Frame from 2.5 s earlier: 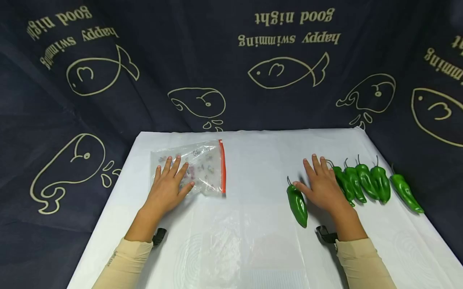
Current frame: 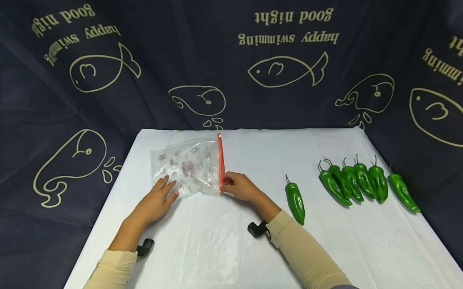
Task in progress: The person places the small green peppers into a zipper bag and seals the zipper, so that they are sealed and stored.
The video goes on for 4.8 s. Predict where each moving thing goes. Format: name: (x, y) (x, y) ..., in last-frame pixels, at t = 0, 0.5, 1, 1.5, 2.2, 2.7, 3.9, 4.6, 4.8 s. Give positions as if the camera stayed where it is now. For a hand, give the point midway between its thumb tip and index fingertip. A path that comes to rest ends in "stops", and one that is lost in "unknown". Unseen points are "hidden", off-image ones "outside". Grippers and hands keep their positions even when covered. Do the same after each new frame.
clear printed zipper bag with red seal: (190, 166) (191, 166) (198, 169) (204, 176) (210, 181) (212, 188) stops
left hand: (176, 189) (176, 192) (179, 195) (180, 198) (182, 200) (182, 206) (244, 192) stops
right hand: (222, 187) (229, 188) (238, 191) (246, 194) (253, 200) (251, 195) (251, 198) stops

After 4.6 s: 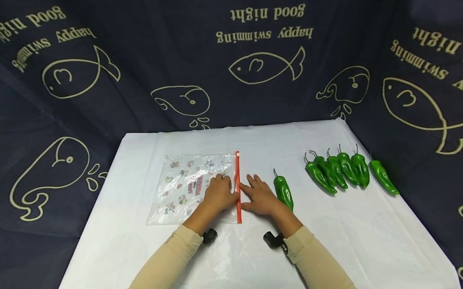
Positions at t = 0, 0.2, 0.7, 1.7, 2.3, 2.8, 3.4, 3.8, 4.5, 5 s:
left hand: (233, 192) (233, 190) (233, 193) (221, 188) (213, 185) (211, 187) (215, 187) stops
right hand: (240, 195) (240, 195) (240, 195) (240, 196) (240, 196) (240, 196) (243, 192) (259, 182) (281, 180) (281, 183)

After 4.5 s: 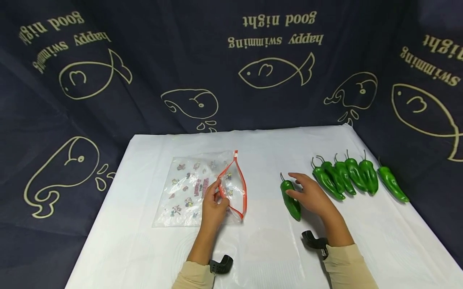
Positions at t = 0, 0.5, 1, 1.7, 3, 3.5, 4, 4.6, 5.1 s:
small green pepper: (291, 200) (290, 200) (289, 201) (287, 201) (276, 187) (267, 183) (255, 180) (238, 189) (236, 192)
right hand: (289, 184) (289, 187) (285, 186) (284, 189) (276, 174) (267, 172) (258, 170) (240, 179) (238, 181)

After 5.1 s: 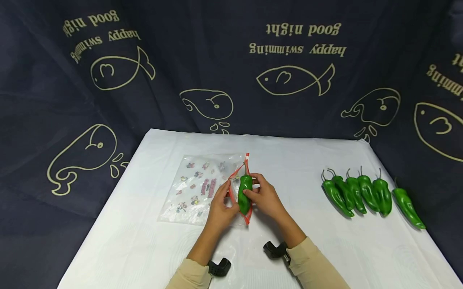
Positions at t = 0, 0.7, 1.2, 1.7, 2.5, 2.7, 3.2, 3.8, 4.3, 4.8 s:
small green pepper: (245, 194) (244, 195) (241, 195) (237, 194) (232, 196) stops
right hand: (247, 184) (246, 183) (247, 183) (245, 188) (242, 192) (249, 189) (280, 182) (320, 177) (330, 182) (330, 183)

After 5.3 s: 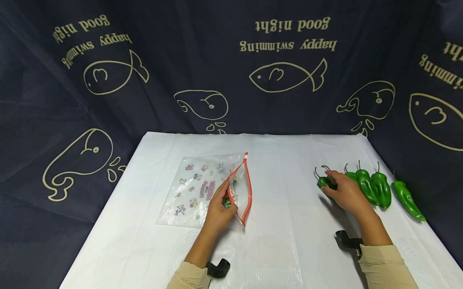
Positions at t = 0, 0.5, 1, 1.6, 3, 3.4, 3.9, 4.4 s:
small green pepper: (331, 192) (333, 192) (332, 193) (331, 194) (311, 187) (304, 184) (290, 184) (275, 184)
right hand: (326, 180) (329, 182) (329, 184) (327, 186) (312, 174) (306, 173) (291, 173) (276, 174)

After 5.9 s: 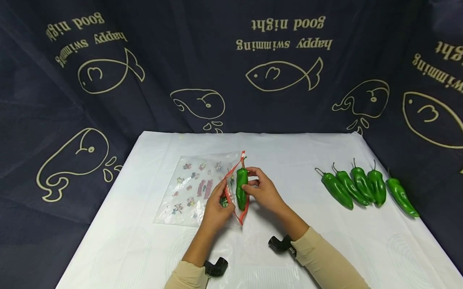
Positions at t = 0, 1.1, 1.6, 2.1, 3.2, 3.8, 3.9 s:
small green pepper: (242, 188) (237, 192) (237, 193) (236, 194) (237, 194) (233, 193) (232, 192)
right hand: (244, 178) (242, 182) (243, 183) (243, 184) (243, 185) stops

